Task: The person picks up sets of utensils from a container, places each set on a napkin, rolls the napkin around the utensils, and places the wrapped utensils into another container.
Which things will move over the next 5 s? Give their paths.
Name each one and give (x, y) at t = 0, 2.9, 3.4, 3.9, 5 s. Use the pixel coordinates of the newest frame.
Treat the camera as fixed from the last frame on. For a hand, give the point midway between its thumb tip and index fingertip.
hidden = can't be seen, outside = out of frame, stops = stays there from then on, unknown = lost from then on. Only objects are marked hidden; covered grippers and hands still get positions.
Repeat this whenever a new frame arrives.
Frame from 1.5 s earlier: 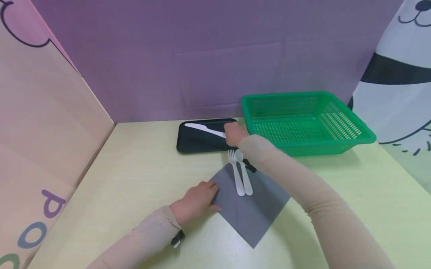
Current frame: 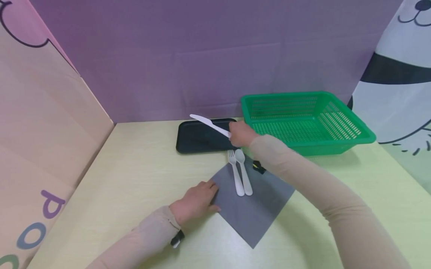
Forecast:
white plastic knife: (213, 126) (223, 131) (226, 132) (227, 135) (235, 141)
right hand: (232, 136) (242, 148) (244, 151) (245, 154) (251, 163)

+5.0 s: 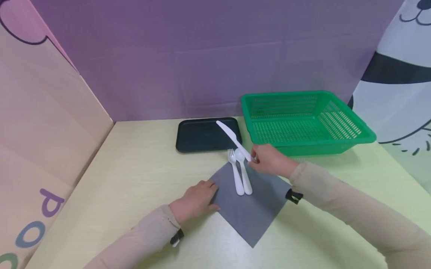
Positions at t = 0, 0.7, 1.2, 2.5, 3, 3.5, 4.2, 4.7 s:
white plastic knife: (235, 140) (241, 146) (242, 148) (246, 155) (248, 158) (249, 159) (250, 163) (250, 165)
right hand: (251, 163) (255, 168) (256, 171) (257, 178) (257, 181) (257, 181) (257, 183) (255, 184)

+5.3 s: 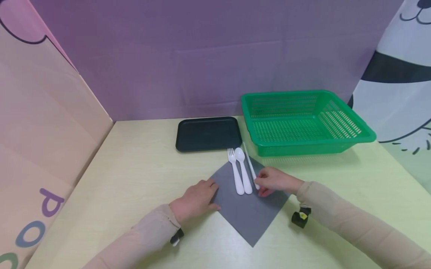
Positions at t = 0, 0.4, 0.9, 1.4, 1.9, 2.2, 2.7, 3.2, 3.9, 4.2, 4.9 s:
right hand: (256, 184) (256, 184) (257, 185) (257, 185) (258, 184) (258, 184) (257, 183) (256, 183) (256, 183) (258, 182) (273, 204)

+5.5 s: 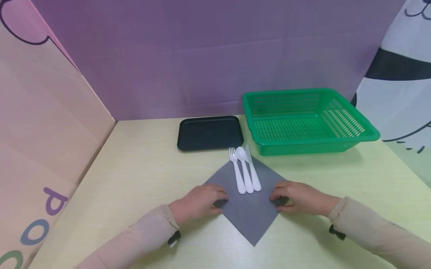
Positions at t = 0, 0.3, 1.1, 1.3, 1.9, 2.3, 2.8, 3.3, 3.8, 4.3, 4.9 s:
gray napkin: (251, 199) (251, 199) (251, 198) (250, 197) (250, 194) (249, 185) (248, 180) stops
left hand: (226, 205) (226, 205) (229, 207) (230, 204) (227, 195) (227, 196) (221, 192) (222, 187) stops
right hand: (277, 206) (276, 206) (273, 198) (273, 194) (272, 199) (276, 190) stops

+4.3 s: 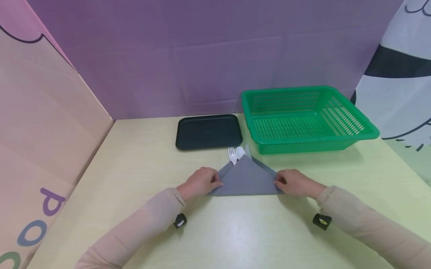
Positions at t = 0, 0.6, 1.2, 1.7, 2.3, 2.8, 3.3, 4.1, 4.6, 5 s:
left hand: (221, 185) (221, 186) (222, 183) (239, 187) (237, 184) (237, 182) (240, 174) (237, 181) stops
right hand: (277, 186) (276, 187) (273, 182) (268, 181) (262, 181) (260, 179) (257, 176) (260, 181) stops

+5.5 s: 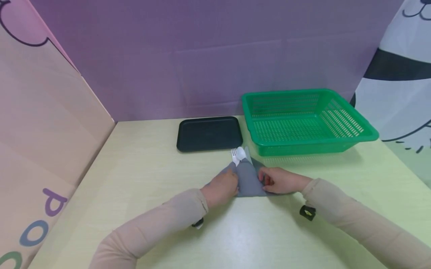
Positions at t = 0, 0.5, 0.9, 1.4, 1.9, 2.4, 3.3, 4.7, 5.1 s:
gray napkin: (250, 180) (251, 182) (250, 174) (258, 179) (260, 180) (260, 180) (259, 180) (251, 174) (251, 174)
left hand: (237, 186) (249, 179) (254, 180) (252, 183) (251, 183) (250, 183) (249, 183) (253, 183) (253, 183)
right hand: (263, 186) (262, 186) (263, 186) (273, 181) (284, 182) (288, 190) (286, 187) (269, 180) (266, 181)

